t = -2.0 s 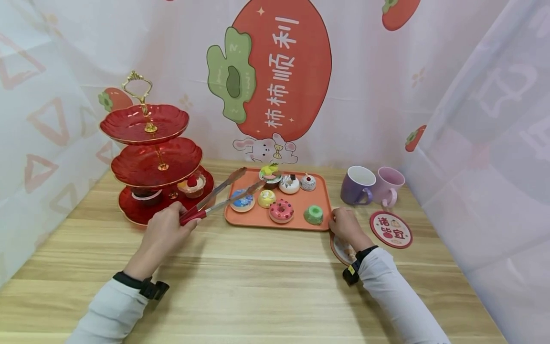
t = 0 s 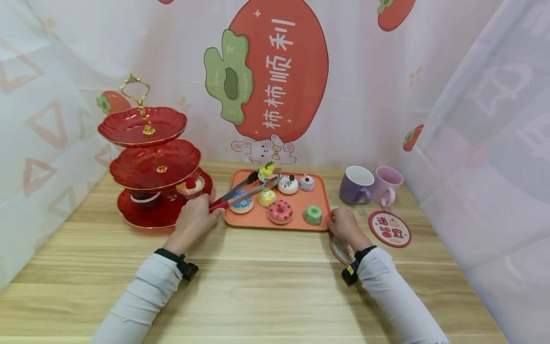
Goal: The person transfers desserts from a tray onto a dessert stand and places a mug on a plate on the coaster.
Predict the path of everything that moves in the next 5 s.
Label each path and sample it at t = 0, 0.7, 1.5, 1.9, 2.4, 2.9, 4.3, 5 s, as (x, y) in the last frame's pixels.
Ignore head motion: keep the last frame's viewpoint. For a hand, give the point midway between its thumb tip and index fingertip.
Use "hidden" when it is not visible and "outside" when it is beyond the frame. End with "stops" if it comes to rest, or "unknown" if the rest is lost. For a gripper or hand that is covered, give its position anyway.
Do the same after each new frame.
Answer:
metal tongs with red handles: (237, 195) (237, 194) (227, 193) (217, 198) (204, 203) (197, 206) (166, 220) (142, 233)
fruit-topped chocolate cupcake: (267, 175) (268, 175) (260, 172) (252, 175) (243, 177) (239, 178) (210, 182) (189, 190)
left hand: (211, 211) (211, 211) (199, 212) (190, 217) (176, 224) (169, 230) (131, 250) (107, 264)

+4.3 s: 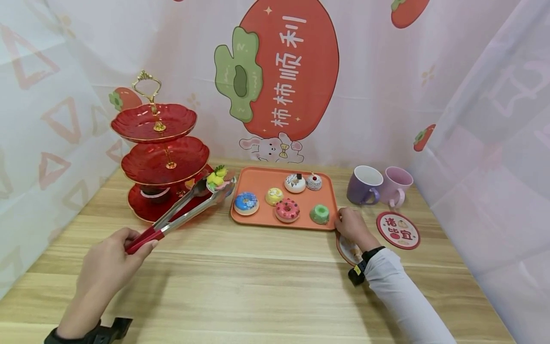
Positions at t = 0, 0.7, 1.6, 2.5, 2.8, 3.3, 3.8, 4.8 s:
metal tongs with red handles: (175, 216) (152, 228) (131, 238) (133, 238) (132, 238) (129, 240) (122, 246) (112, 254)
fruit-topped chocolate cupcake: (218, 180) (198, 187) (175, 197) stops
left hand: (142, 244) (118, 258) (93, 268) (95, 268) (94, 269) (89, 273) (80, 281) (69, 288)

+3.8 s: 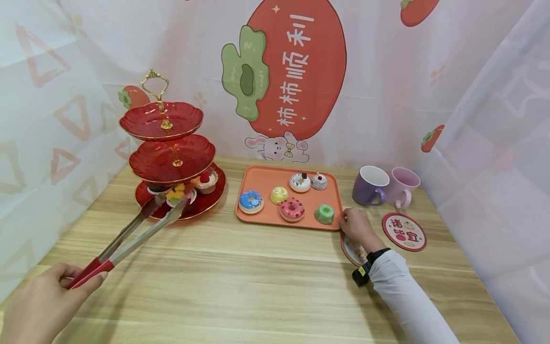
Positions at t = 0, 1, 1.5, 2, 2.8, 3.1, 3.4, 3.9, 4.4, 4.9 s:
metal tongs with red handles: (129, 242) (120, 250) (117, 256) (136, 249) (173, 233) (186, 228) (195, 223) (204, 223) (210, 223) (210, 223)
left hand: (88, 276) (78, 282) (72, 290) (95, 280) (135, 262) (150, 255) (158, 252) (168, 249) (175, 246) (178, 245)

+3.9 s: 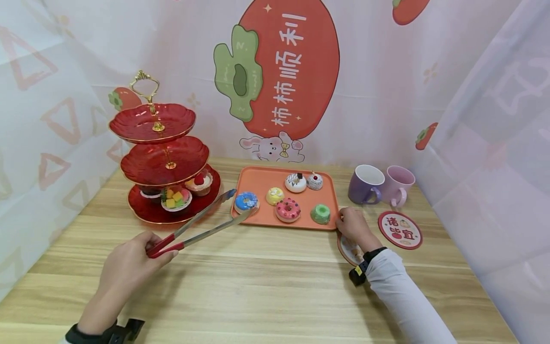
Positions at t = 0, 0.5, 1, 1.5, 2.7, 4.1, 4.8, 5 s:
metal tongs with red handles: (198, 226) (204, 225) (205, 226) (205, 225) (200, 212) (169, 184) (159, 179) (157, 178)
blue frosted donut: (247, 203) (247, 203) (247, 203) (247, 203) (246, 182) (212, 150) (199, 143) (194, 143)
left hand: (162, 253) (169, 250) (172, 249) (173, 250) (163, 240) (130, 215) (122, 211) (118, 210)

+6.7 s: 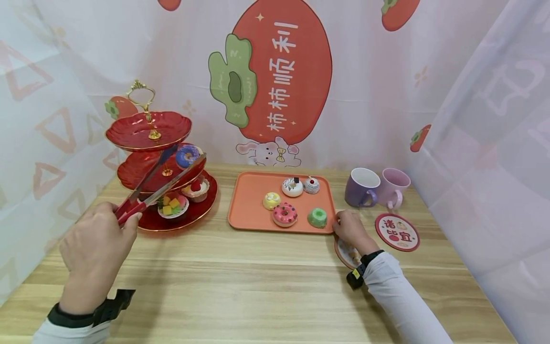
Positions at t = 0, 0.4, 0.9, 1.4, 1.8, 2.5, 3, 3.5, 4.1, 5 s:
metal tongs with red handles: (157, 186) (154, 186) (153, 186) (154, 185) (160, 186) (180, 191) (185, 194) (197, 208) (204, 227) (215, 233)
left hand: (118, 218) (114, 218) (114, 221) (114, 221) (120, 220) (143, 221) (149, 224) (159, 237) (168, 248) (182, 250)

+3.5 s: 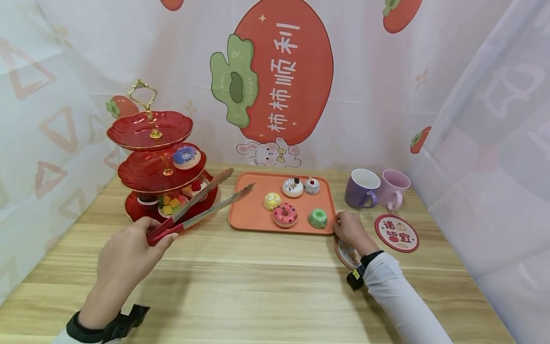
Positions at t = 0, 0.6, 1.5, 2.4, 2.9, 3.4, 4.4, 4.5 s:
metal tongs with red handles: (198, 208) (205, 227) (216, 233) (232, 231) (240, 230) (241, 228) (229, 226) (228, 226)
pink frosted donut: (284, 215) (284, 215) (284, 215) (284, 215) (284, 215) (286, 213) (276, 207) (275, 206)
left hand: (160, 236) (169, 248) (183, 250) (200, 245) (208, 244) (209, 245) (195, 244) (194, 245)

